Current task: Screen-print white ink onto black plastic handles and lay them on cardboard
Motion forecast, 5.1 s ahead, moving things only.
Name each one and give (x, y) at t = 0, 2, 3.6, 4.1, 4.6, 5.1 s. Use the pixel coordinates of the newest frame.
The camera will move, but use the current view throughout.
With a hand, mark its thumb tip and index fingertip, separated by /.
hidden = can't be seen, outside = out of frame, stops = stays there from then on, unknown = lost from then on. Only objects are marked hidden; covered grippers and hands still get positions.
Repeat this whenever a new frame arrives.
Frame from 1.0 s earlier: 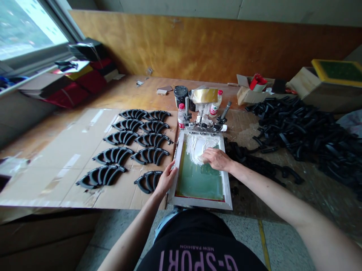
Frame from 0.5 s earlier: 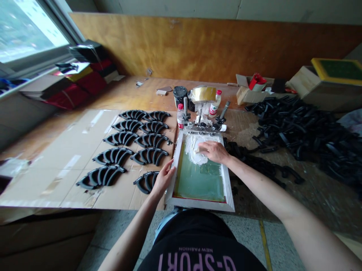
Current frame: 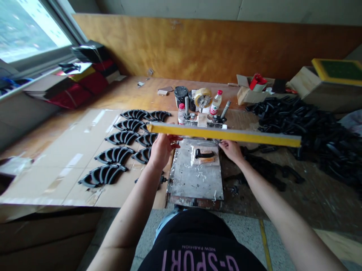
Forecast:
screen-printing frame with green mesh: (215, 134) (204, 165) (215, 137) (217, 129) stops
black plastic handle: hidden hidden (203, 154) (180, 167) (129, 187) (127, 186)
black plastic handle: hidden hidden hidden hidden (232, 154) (207, 155)
left hand: (167, 128)/(174, 128) (168, 156)/(175, 157) (165, 127)/(175, 129) (184, 169)/(191, 173) (135, 189)/(138, 200) (154, 159)/(155, 166)

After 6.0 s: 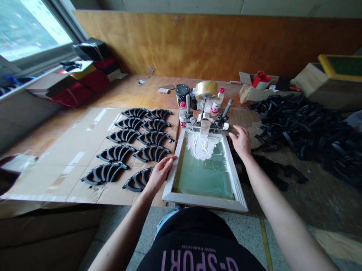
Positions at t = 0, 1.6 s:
screen-printing frame with green mesh: (204, 166) (217, 126)
left hand: (174, 160)/(177, 157) (165, 121)/(177, 124)
right hand: (229, 134)/(231, 126) (235, 143)/(233, 140)

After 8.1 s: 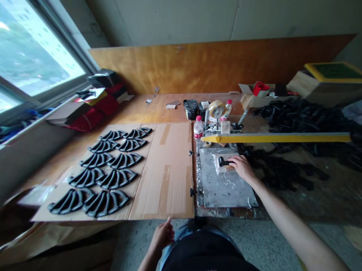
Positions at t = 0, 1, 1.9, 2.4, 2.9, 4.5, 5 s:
screen-printing frame with green mesh: (260, 138) (260, 138) (251, 167) (232, 174) (232, 173) (246, 141) (246, 141)
small ink-covered squeegee: (225, 127) (225, 127) (225, 127) (229, 144) (232, 158) (257, 130) (257, 130)
black plastic handle: (226, 162) (187, 175) stops
black plastic handle: hidden hidden hidden hidden hidden (261, 161) (240, 161)
left hand: (174, 214)/(172, 225) (179, 179)/(174, 185) (210, 157)/(212, 160) (209, 176)/(203, 170) (210, 175)/(204, 170) (176, 176)/(176, 184) (193, 148)/(195, 149)
right hand: (231, 162)/(228, 161) (258, 176)/(258, 177) (257, 150)/(251, 149) (229, 148)/(227, 147) (233, 161)/(232, 164) (255, 166)/(256, 161) (235, 165)/(231, 162)

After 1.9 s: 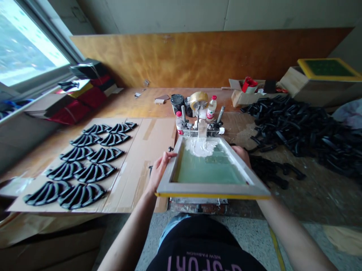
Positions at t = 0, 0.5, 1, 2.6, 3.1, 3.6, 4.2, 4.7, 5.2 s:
screen-printing frame with green mesh: (206, 166) (202, 172) (201, 171) (211, 139) (211, 139) (206, 171) (202, 173) (203, 173) (215, 144)
small ink-covered squeegee: (203, 129) (204, 141) (199, 155) (201, 128) (201, 128) (201, 128) (195, 161) (196, 155) (195, 129)
black plastic handle: hidden hidden hidden (232, 160) (206, 159) hidden hidden hidden (138, 176)
left hand: (168, 154)/(176, 157) (179, 173)/(177, 166) (179, 172)/(177, 167) (149, 172)/(149, 179) (156, 145)/(163, 145) (172, 167)/(176, 165) (178, 175)/(177, 169) (178, 174)/(176, 168) (165, 140)/(173, 139)
right hand: (229, 148)/(226, 148) (205, 145)/(203, 144) (204, 158)/(203, 161) (233, 165)/(234, 159) (208, 163)/(205, 160) (228, 150)/(225, 146) (207, 160)/(204, 163) (201, 158)/(198, 156) (222, 146)/(222, 144)

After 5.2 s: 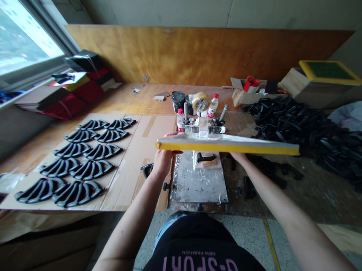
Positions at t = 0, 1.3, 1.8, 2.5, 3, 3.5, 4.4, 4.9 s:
screen-printing frame with green mesh: (218, 143) (222, 137) (208, 169) (203, 171) (204, 171) (219, 140) (213, 135) (218, 131)
small ink-covered squeegee: (204, 126) (204, 126) (204, 126) (203, 159) (201, 137) (205, 122) stops
black plastic handle: hidden (208, 157) hidden hidden hidden (205, 157) (138, 179) (135, 180)
black plastic handle: hidden hidden hidden hidden hidden hidden (241, 166) (205, 158)
left hand: (169, 137)/(176, 136) (158, 147)/(162, 150) (175, 160)/(179, 159) (180, 171)/(178, 165) (178, 168)/(177, 161) (172, 140)/(179, 139) (144, 171)/(141, 179) (169, 128)/(176, 141)
right hand: (224, 145)/(224, 143) (213, 160)/(209, 157) (228, 145)/(227, 139) (207, 160)/(206, 163) (204, 142)/(200, 132) (210, 159)/(209, 155) (239, 168)/(235, 164) (204, 162)/(200, 157)

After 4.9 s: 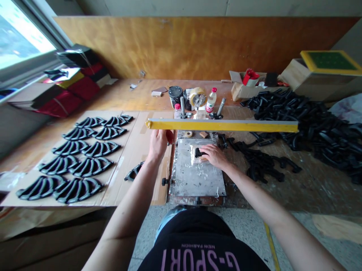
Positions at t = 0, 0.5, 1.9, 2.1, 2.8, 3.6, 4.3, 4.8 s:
screen-printing frame with green mesh: (215, 126) (203, 165) (208, 151) (213, 131) (213, 131) (206, 159) (200, 165) (201, 166)
small ink-covered squeegee: (201, 114) (201, 114) (201, 114) (201, 114) (201, 114) (201, 114) (198, 155) (195, 146)
black plastic handle: (202, 153) hidden hidden (203, 153) (130, 186) stops
left hand: (163, 123)/(172, 136) (176, 162)/(176, 158) (165, 138)/(173, 140) (174, 139)/(179, 139) (132, 186)/(138, 192) (165, 147)/(174, 147) (178, 167)/(176, 161) (177, 166)/(174, 159)
right hand: (202, 157)/(198, 153) (225, 138)/(226, 130) unknown

